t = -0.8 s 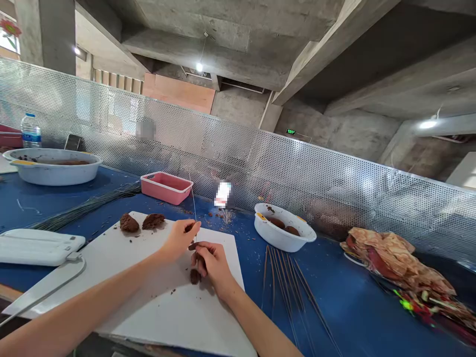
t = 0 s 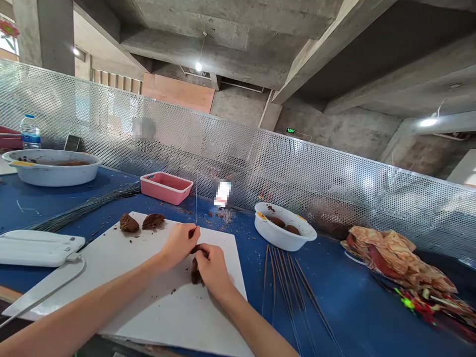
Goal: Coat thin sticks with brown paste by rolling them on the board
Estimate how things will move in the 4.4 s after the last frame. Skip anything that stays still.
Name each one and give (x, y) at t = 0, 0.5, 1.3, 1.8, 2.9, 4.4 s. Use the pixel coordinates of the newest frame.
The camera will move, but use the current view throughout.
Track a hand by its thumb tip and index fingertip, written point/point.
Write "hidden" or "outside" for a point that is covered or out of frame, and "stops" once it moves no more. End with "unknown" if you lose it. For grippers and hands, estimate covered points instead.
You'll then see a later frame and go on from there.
thin stick: (196, 206) (197, 205) (192, 206) (193, 207) (194, 205) (170, 192)
left hand: (200, 228)/(190, 241) (202, 223)/(190, 235) (202, 224)/(192, 238) (202, 225)/(191, 238) (201, 225)/(189, 236) (177, 202)/(177, 214)

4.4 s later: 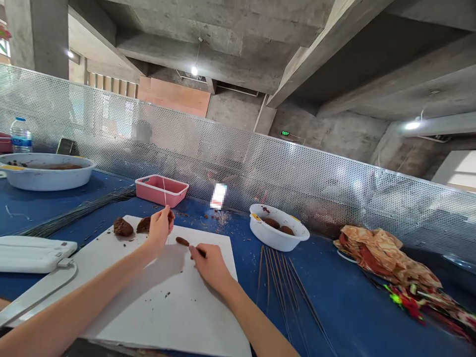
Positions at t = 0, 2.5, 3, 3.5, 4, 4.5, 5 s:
thin stick: (165, 195) (176, 195) (179, 197) (180, 202) stops
kneaded lump of brown paste: (201, 253) (200, 248) (197, 254) (196, 259) (194, 259) (193, 255) (191, 263)
left hand: (171, 205)/(171, 217) (182, 211)/(180, 224) (183, 212)/(182, 226) (185, 213)/(183, 227) stops
right hand: (189, 249)/(190, 264) (200, 231)/(189, 249) (189, 247)/(187, 246) (188, 243)/(186, 262) (186, 249)/(185, 259) (181, 262)/(181, 257) (184, 247)/(185, 271)

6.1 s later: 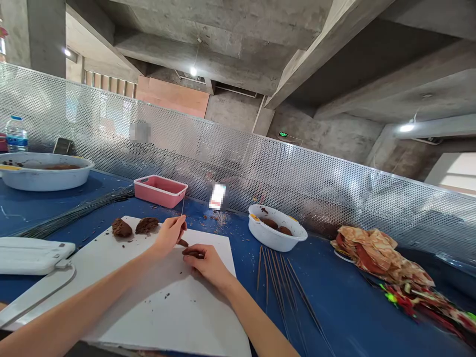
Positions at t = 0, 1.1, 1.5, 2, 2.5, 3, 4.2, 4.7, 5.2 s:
kneaded lump of brown paste: (193, 253) (191, 254) (193, 255) (195, 265) (191, 253) (189, 254) (194, 263) (193, 248) (194, 261)
right hand: (183, 257)/(181, 257) (181, 260)/(181, 258) (184, 262)/(182, 257) (186, 246)/(189, 253) (182, 255)/(185, 256) (180, 257)/(180, 260) (181, 254)/(187, 270) (184, 253)/(184, 249) (182, 252)/(183, 266)

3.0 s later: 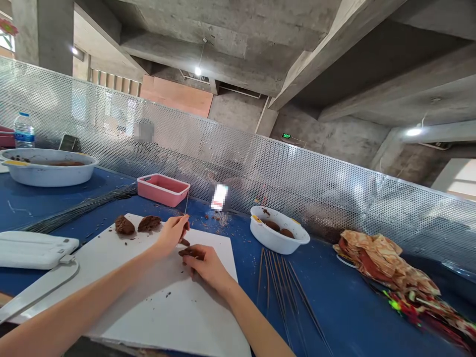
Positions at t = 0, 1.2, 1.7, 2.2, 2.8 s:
kneaded lump of brown paste: (191, 253) (195, 263) (194, 248) (196, 260) (194, 254)
right hand: (182, 256)/(181, 259) (183, 253)/(188, 269) (186, 252)/(186, 248) (184, 251)/(185, 265) (182, 256)/(182, 257)

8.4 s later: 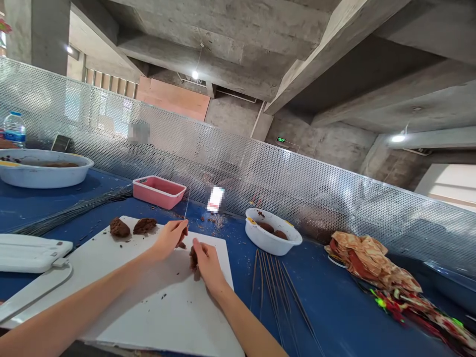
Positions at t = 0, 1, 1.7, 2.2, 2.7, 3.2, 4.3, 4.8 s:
thin stick: (186, 210) (174, 201) (170, 197) (171, 195) (172, 197) (191, 203) hidden hidden
kneaded lump of brown paste: (194, 258) hidden (185, 299) (195, 285) (202, 274) (209, 248) (211, 242) (214, 245)
left hand: (191, 220)/(186, 235) (179, 210)/(178, 224) (174, 209)/(174, 223) (175, 208)/(174, 223) (178, 210)/(177, 223) (191, 216)/(192, 223) (193, 242)/(179, 248) (193, 237)/(184, 245)
right hand: (191, 239)/(190, 256) (169, 272)/(180, 252) (175, 276)/(182, 255) (169, 283)/(185, 262) (205, 232)/(201, 231) (203, 252)/(201, 251) (204, 241)/(204, 239) (211, 238)/(209, 243)

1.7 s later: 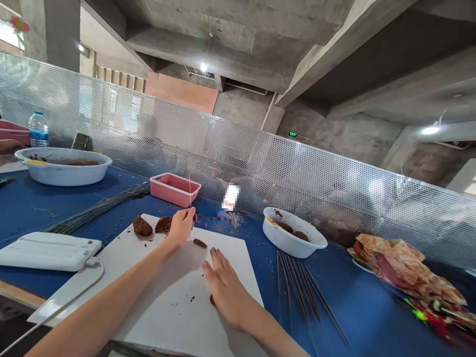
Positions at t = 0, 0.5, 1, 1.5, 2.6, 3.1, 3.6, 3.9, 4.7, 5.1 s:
thin stick: (190, 194) (192, 192) (193, 194) (212, 200) hidden hidden hidden hidden hidden hidden
kneaded lump of brown paste: (213, 299) (220, 285) (226, 273) (232, 247) (232, 240) (235, 244) (234, 250) (235, 249) (235, 242) (233, 245)
left hand: (195, 207)/(196, 221) (196, 206)/(196, 221) (200, 208)/(198, 221) (214, 215)/(213, 221) (216, 240)/(202, 247) (215, 236)/(207, 244) (209, 236)/(211, 243) (206, 240)/(210, 243) (206, 239)/(204, 245) (217, 241)/(207, 246)
right hand: (202, 277)/(206, 254) (196, 283)/(208, 260) (228, 231)/(221, 229) (229, 253)/(226, 251) (227, 240)/(225, 238) (234, 238)/(231, 242) (230, 244)/(229, 248) (231, 245)/(227, 245) (234, 240)/(230, 240) (235, 245)/(229, 244)

